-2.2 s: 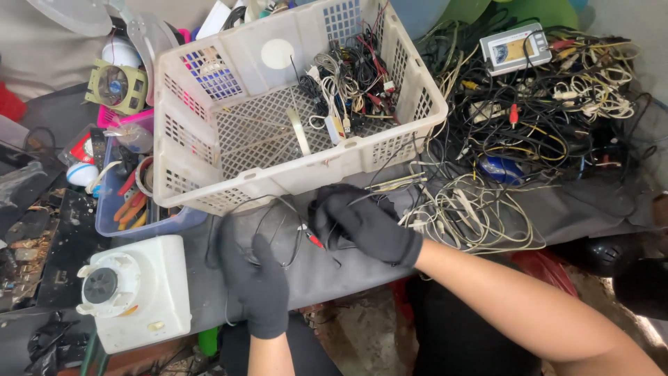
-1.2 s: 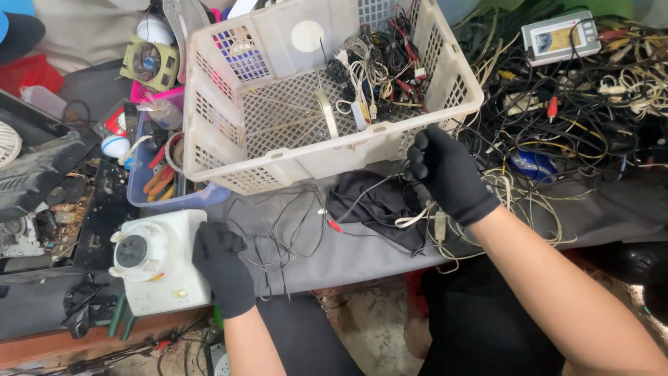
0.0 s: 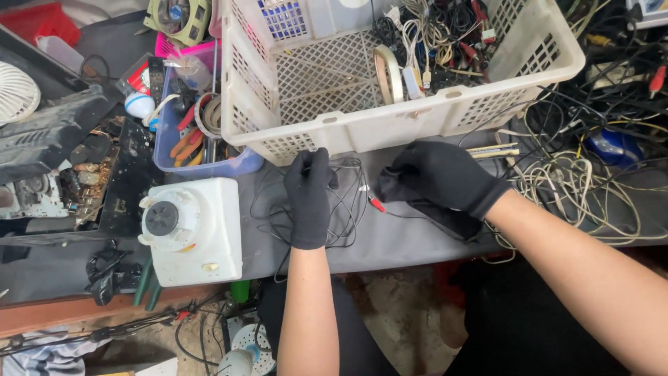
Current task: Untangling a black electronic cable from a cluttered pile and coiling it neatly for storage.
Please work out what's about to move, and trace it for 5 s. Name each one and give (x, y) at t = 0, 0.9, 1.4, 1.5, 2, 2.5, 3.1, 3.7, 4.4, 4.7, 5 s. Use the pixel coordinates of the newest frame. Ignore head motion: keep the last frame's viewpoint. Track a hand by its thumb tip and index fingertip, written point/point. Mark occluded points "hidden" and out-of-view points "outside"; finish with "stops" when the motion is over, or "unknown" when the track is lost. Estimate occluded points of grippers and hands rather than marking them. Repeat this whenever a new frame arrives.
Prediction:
thin black cable with red and white plugs: (339, 209) (357, 215) (311, 215) (309, 214) (304, 223) (303, 223) (319, 216) stops
black cloth: (423, 198) (597, 142) (434, 216) (438, 217) (430, 235) stops
left hand: (325, 149)/(326, 171) (351, 156)/(358, 167) (357, 152)/(363, 157) (354, 152)/(360, 157) (378, 164)/(377, 164) (379, 164)/(379, 153) (411, 168)/(404, 162) (403, 164)/(410, 161) (398, 162)/(400, 169) (409, 179)/(408, 188) (403, 171)/(401, 180)
right hand: (398, 181)/(393, 165) outside (419, 197)/(414, 190) (427, 182)/(424, 174) (418, 154)/(412, 150) (413, 153)/(415, 153) (419, 173)/(415, 175) (400, 181)/(401, 179) (412, 166)/(412, 167) (408, 161)/(409, 162) (408, 159)/(405, 157)

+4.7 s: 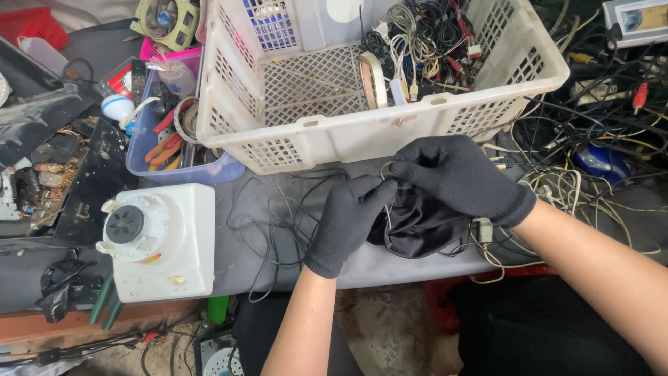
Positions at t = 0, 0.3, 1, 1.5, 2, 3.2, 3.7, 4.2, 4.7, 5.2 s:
thin black cable with red and white plugs: (297, 221) (295, 222) (299, 219) (295, 219) (292, 223) (294, 223) (291, 220) (290, 218) (293, 221) (280, 230)
left hand: (393, 187)/(392, 197) (387, 179)/(385, 189) (363, 170)/(366, 172) (327, 168)/(355, 146) (319, 161)/(341, 162) (343, 159)/(362, 154) (321, 157)/(353, 152) (329, 159)/(344, 159) (341, 157)/(366, 153) (299, 159)/(316, 168)
right hand: (390, 166)/(392, 167) (390, 164)/(388, 162) (380, 191)/(382, 209) (377, 191)/(373, 202) (372, 197)/(369, 210) (369, 184)/(376, 208) (368, 179)/(374, 201) (375, 183)/(380, 200) (368, 181)/(375, 207) (358, 207)/(378, 224)

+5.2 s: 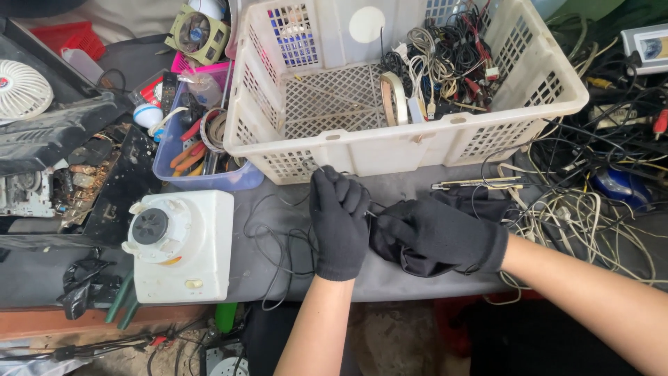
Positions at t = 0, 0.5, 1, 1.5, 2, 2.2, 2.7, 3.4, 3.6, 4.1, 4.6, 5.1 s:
thin black cable with red and white plugs: (297, 238) (317, 229) (323, 230) (313, 228) (312, 226) (313, 226) (310, 227) (311, 230) stops
left hand: (319, 170)/(335, 180) (391, 188)/(400, 201) (410, 198)/(409, 199) (409, 213)/(408, 226) (410, 209)/(410, 208) (405, 192)/(405, 192) (364, 169)/(370, 169) (379, 177)/(386, 180) (389, 181)/(389, 185) (382, 176)/(372, 152) (393, 172)/(414, 171) (346, 171)/(358, 191)
right hand: (375, 219)/(394, 238) (431, 198)/(431, 192) (422, 192)/(420, 186) (433, 164)/(429, 180) (404, 197)/(402, 197) (405, 196)/(410, 210) (394, 218)/(413, 236) (400, 209)/(402, 230) (392, 216)/(384, 218) (392, 217)/(387, 228) (398, 206)/(398, 217) (388, 235)/(405, 237)

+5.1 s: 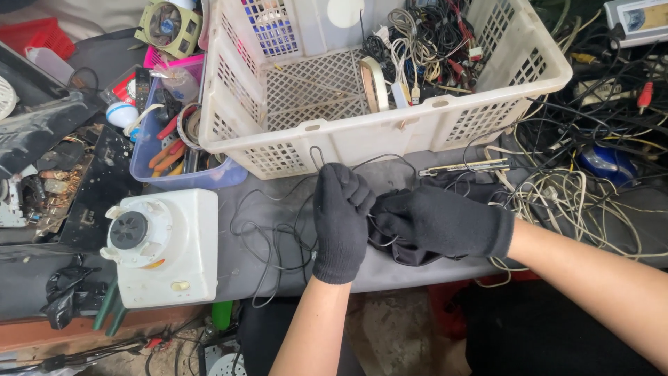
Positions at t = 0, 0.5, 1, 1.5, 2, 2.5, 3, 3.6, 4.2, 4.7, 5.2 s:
left hand: (330, 163)/(343, 182) (389, 180)/(395, 198) (408, 199)/(396, 211) (408, 210)/(402, 215) (401, 208)/(409, 186) (405, 192)/(400, 191) (359, 170)/(372, 170) (334, 161)/(352, 173) (343, 161)/(354, 180) (371, 171)/(379, 177) (363, 166)/(370, 174)
right hand: (376, 226)/(393, 227) (404, 184)/(404, 170) (410, 191)/(402, 185) (407, 182)/(407, 175) (410, 168)/(404, 161) (404, 164)/(408, 174) (382, 188)/(384, 184) (363, 211)/(379, 235) (401, 180)/(401, 195) (402, 182)/(403, 192) (390, 187)/(394, 192)

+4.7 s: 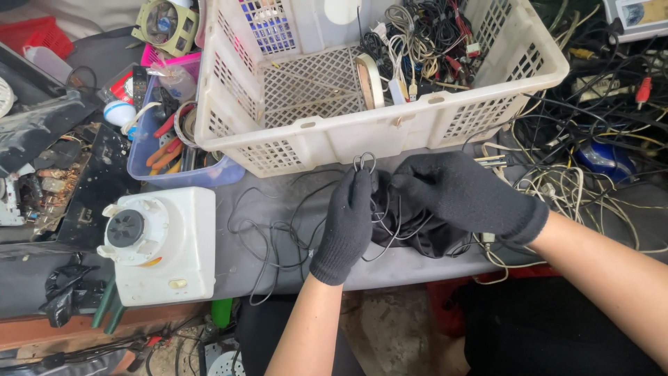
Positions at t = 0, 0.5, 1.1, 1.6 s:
left hand: (368, 170)/(376, 176) (360, 165)/(366, 172) (361, 169)/(360, 196) (392, 185)/(406, 171)
right hand: (398, 181)/(400, 191) (386, 186)/(391, 191) (431, 181)/(471, 193) (400, 178)/(386, 150)

